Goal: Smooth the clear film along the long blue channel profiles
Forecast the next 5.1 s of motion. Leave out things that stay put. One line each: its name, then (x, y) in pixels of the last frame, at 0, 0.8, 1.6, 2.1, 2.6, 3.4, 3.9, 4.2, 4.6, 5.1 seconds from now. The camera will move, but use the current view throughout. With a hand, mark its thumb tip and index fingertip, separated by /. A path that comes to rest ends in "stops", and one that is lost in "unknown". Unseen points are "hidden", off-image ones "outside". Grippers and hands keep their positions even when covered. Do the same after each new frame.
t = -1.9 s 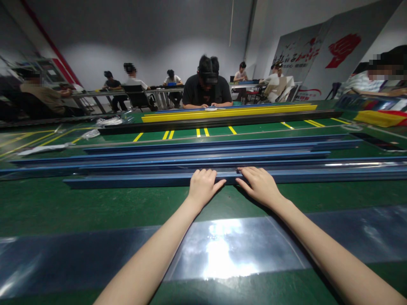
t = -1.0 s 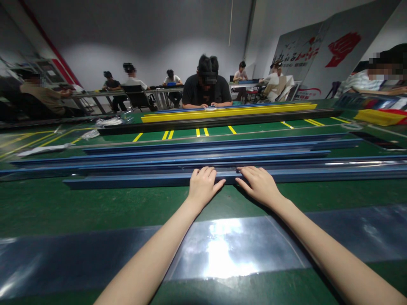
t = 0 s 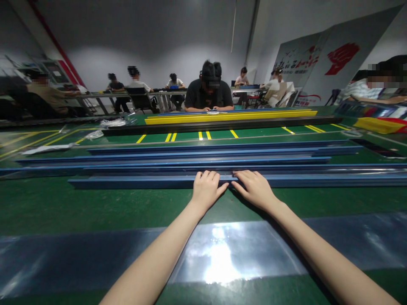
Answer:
long blue channel profile lined with clear film: (237, 179) (237, 179) (237, 179) (247, 179) (254, 179) (254, 179) (261, 179) (265, 179) stops
right hand: (233, 183)/(234, 178) (235, 182)/(238, 183) (236, 181)/(239, 183) (250, 180)/(254, 183) (259, 181)/(263, 182) (238, 180)/(243, 183) (250, 180)/(254, 182) (256, 180)/(260, 182) (253, 181)/(254, 181) (246, 183)/(246, 177)

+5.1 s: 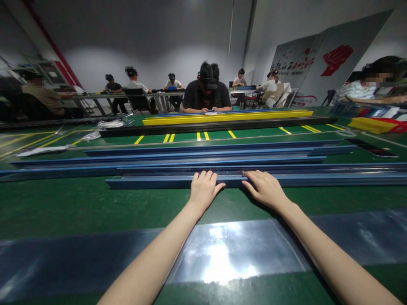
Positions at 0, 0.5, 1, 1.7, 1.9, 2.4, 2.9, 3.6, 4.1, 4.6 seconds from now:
right hand: (244, 182)/(244, 177) (244, 182)/(242, 178) (243, 181)/(241, 176) (243, 181)/(241, 176) (243, 182)/(241, 176) (243, 181)/(241, 176) (234, 184)/(234, 178) (232, 184)/(232, 177) (233, 183)/(233, 177) (236, 182)/(237, 180)

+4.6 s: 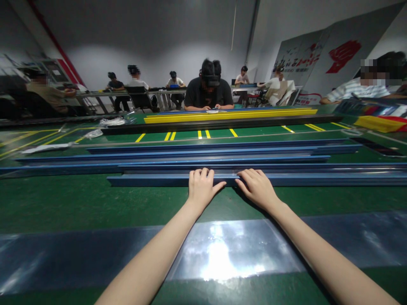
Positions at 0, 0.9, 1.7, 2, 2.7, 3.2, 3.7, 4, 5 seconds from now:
right hand: (237, 181)/(238, 178) (237, 180)/(239, 179) (237, 178)/(240, 180) (237, 178)/(240, 180) (236, 181)/(239, 181) (236, 181)/(239, 181) (236, 181)/(236, 177) (236, 181)/(238, 180) (235, 190)/(236, 176)

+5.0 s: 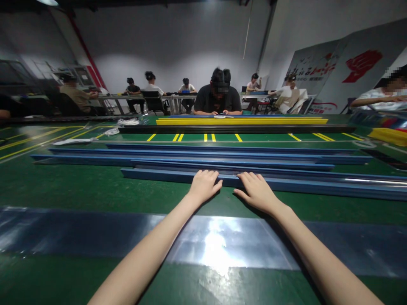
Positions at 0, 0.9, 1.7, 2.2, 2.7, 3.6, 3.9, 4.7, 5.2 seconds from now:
long blue channel profile lined with clear film: (267, 182) (264, 182) (255, 179) (252, 180) (251, 183) (249, 184) (248, 184) (246, 183) (245, 183)
left hand: (221, 181)/(217, 179) (202, 176)/(201, 177) (201, 180)/(197, 177) (195, 178)/(197, 179) (197, 181)/(196, 183) (196, 185)/(196, 183) (193, 184)/(196, 181) (190, 186)/(187, 180) (190, 187)/(184, 181)
right hand: (235, 190)/(236, 178) (239, 186)/(238, 178) (225, 182)/(222, 179) (214, 182)/(212, 179) (217, 187)/(214, 184) (209, 186)/(210, 183) (208, 186)/(208, 183) (205, 184)/(206, 184) (206, 183)/(207, 185)

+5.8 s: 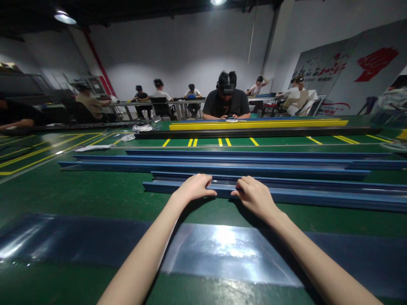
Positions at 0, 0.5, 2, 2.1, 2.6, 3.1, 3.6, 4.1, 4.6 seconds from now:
long blue channel profile lined with clear film: (279, 191) (288, 191) (293, 192) stops
left hand: (216, 194)/(208, 189) (221, 195)/(215, 189) (224, 195)/(219, 190) (221, 194)/(216, 190) (215, 194)/(214, 188) (217, 193)/(216, 187) (216, 193)/(215, 187) (215, 195)/(212, 190) (211, 193)/(207, 190)
right hand: (233, 191)/(238, 192) (247, 191)/(254, 193) (251, 191)/(257, 193) (248, 192)/(254, 193) (244, 194)/(244, 190) (244, 195)/(244, 189) (244, 195)/(244, 189) (244, 195)/(248, 193) (244, 195)/(248, 193)

